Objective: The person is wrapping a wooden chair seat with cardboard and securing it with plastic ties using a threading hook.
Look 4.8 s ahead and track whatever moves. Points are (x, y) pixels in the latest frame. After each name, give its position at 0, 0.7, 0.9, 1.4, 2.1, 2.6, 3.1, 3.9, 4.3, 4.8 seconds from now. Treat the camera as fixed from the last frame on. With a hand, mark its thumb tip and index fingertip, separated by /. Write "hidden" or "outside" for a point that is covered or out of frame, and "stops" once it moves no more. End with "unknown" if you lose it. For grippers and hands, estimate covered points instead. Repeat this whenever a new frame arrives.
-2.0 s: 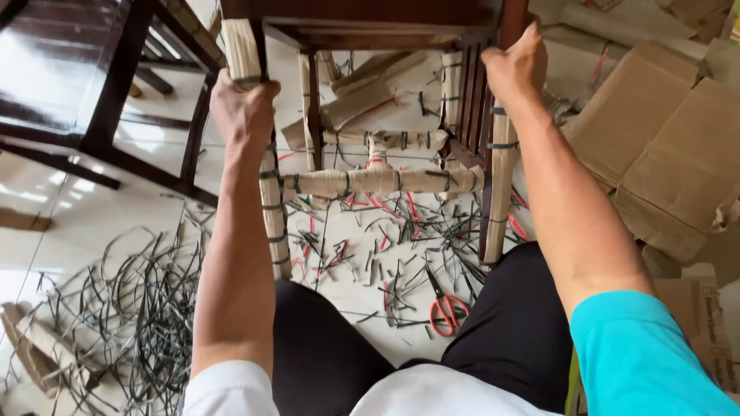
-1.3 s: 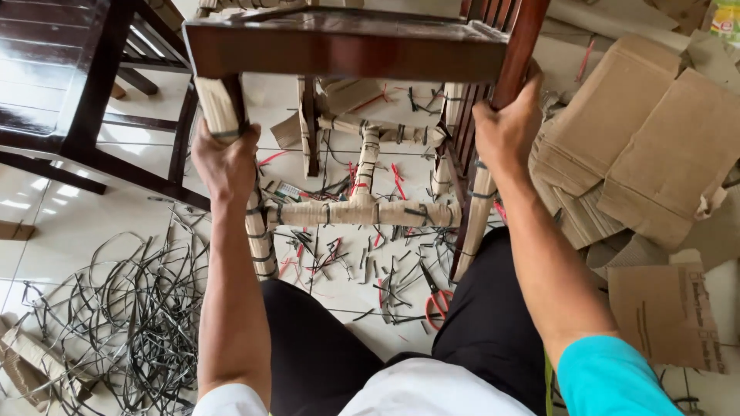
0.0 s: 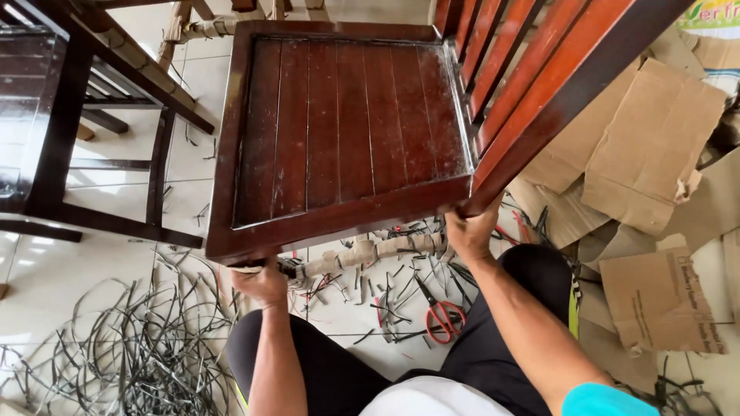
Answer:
dark red wooden chair: (353, 127) (359, 113) (360, 109) (357, 105) (335, 117) (343, 107) (365, 114) (399, 100) (429, 98) (399, 85)
left hand: (271, 247)/(254, 245) (305, 239)/(293, 236) (307, 243)/(303, 233) (238, 149)/(241, 146) (313, 189)/(313, 200) (273, 189)/(282, 180) (308, 191)/(314, 173) (380, 178)/(381, 179) (430, 164)/(436, 196) (455, 134)/(439, 116)
right hand: (449, 205)/(470, 191) (455, 173)/(465, 162) (452, 172)/(467, 152) (406, 209)/(453, 166) (424, 137)/(463, 100) (429, 201)/(447, 155) (464, 203)/(486, 170) (537, 147)/(533, 133) (546, 152)/(540, 134) (593, 197)/(608, 188)

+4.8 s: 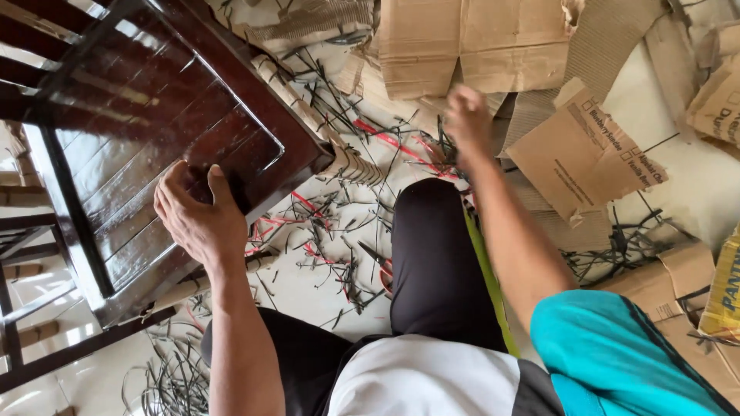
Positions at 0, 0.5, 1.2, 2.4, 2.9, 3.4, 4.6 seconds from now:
dark red wooden chair: (150, 139) (156, 136) (139, 158) outside stops
large creased cardboard sheet: (416, 110) (445, 109) outside (201, 198) (200, 201) (180, 200) (198, 189)
left hand: (216, 169)/(184, 165) (214, 172)/(195, 170) (207, 179)/(191, 171) (133, 331)/(129, 325) (119, 346)/(107, 348) (123, 352)/(78, 345) (142, 315)/(81, 322)
right hand: (446, 110)/(460, 87) (471, 125)/(484, 130) outside (379, 138)/(373, 159) (366, 149)/(376, 160) (393, 119)/(397, 128) (367, 149)/(374, 129)

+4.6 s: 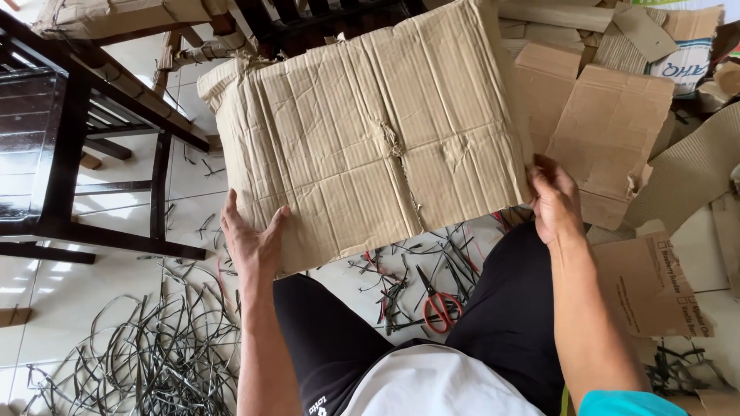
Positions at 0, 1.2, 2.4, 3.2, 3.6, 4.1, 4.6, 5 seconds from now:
large creased cardboard sheet: (370, 139) (379, 149) (357, 182) (392, 148) (386, 166) (387, 155) (383, 181) (381, 181)
left hand: (288, 208)/(230, 191) (249, 223)/(249, 233) (212, 294)/(219, 265) (389, 286)/(400, 286) (369, 259)/(362, 266) (349, 258)/(352, 254) (252, 244)/(297, 248) (277, 234)/(262, 240)
right hand: (529, 163)/(532, 155) (571, 163)/(560, 152) (471, 196)/(452, 173) (530, 190)/(511, 206) (511, 174)/(509, 169) (521, 142)/(521, 157) (516, 147)/(524, 136) (516, 140)/(528, 119)

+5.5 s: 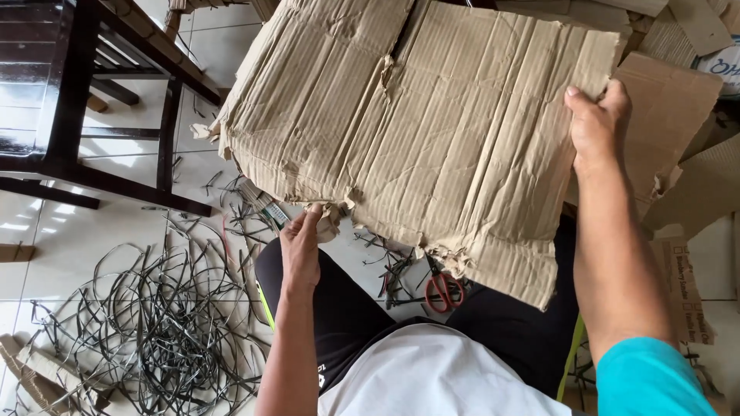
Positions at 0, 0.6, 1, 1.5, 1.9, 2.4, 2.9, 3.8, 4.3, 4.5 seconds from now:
large creased cardboard sheet: (410, 133) (416, 125) (407, 86) (395, 86) (394, 81) (404, 84) (415, 82) (401, 82) (407, 86) (408, 85)
left hand: (318, 204)/(331, 211) (341, 215)/(342, 238) (352, 163)/(331, 109) (354, 158)/(330, 105) (363, 165)/(349, 113) (394, 186)/(393, 113) (395, 184)/(394, 115) (397, 157)/(391, 119) (387, 150)/(380, 113) (387, 151)/(379, 115)
right hand: (570, 89)/(582, 89) (562, 122)/(596, 101) (532, 49)/(556, 14) (512, 41)/(523, 11) (463, 163)/(450, 92) (445, 175)/(440, 104) (446, 186)/(439, 104) (479, 112)/(490, 69) (522, 86)/(566, 53) (529, 91)/(563, 58)

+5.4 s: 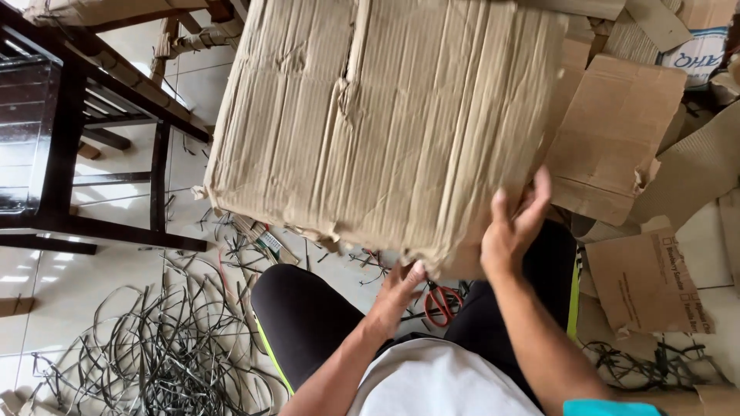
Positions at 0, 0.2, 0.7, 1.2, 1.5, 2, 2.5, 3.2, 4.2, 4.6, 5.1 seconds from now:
large creased cardboard sheet: (382, 127) (368, 139) (370, 150) (342, 156) (314, 161) (332, 191) (347, 205) stops
thin beige string: hidden hidden hidden hidden hidden outside outside outside outside (649, 348) (638, 306)
left hand: (426, 259)/(407, 255) (407, 254)/(400, 245) (318, 259)/(314, 243) (276, 257)/(304, 242) (365, 315)/(365, 290) (349, 267)/(361, 258) (454, 308)/(457, 301) (474, 317)/(470, 309) (500, 331)/(499, 330) (502, 311)/(501, 308) (481, 310)/(482, 303)
right hand: (501, 187)/(543, 165) (463, 224)/(482, 205) (575, 196)/(529, 172) (462, 217)/(464, 206) (442, 225)/(443, 214) (453, 244)/(451, 234) (510, 262)/(504, 249) (623, 383)/(622, 373) outside (658, 369)/(658, 373) (600, 399)/(610, 386)

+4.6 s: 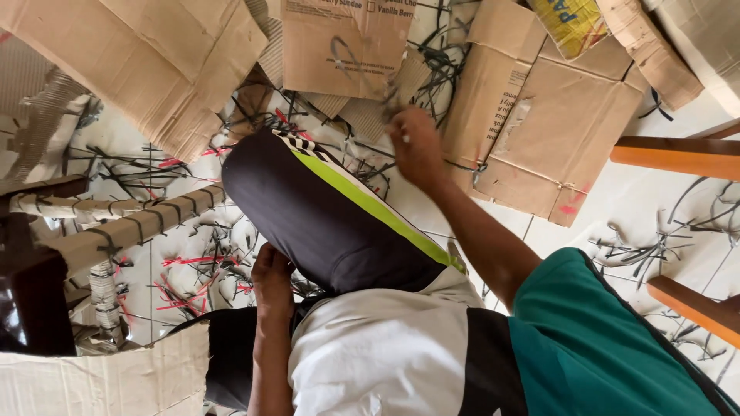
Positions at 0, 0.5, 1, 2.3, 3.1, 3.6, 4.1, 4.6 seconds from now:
folded brown cardboard box: (543, 121) (543, 121) (543, 121) (581, 116) stops
yellow Panther carton piece: (569, 23) (569, 23) (569, 23) (569, 23) (569, 23) outside outside outside
bunch of black plastic ties: (439, 69) (439, 69) (439, 69) (439, 69) (439, 69) (439, 69) (479, 42) (426, 30)
thin beige string: (387, 92) (365, 51) stops
left hand: (286, 247)/(286, 243) (285, 258)/(283, 249) (280, 257)/(281, 250) (284, 265)/(291, 256) (304, 241)/(304, 238) (301, 244)/(304, 242) (303, 246)/(305, 245) (292, 245)/(293, 241)
right hand: (388, 123)/(390, 126) (435, 146)/(426, 132) (381, 169)/(383, 164) (571, 162)/(603, 146) (525, 29)/(538, 26) outside outside (406, 13)/outside

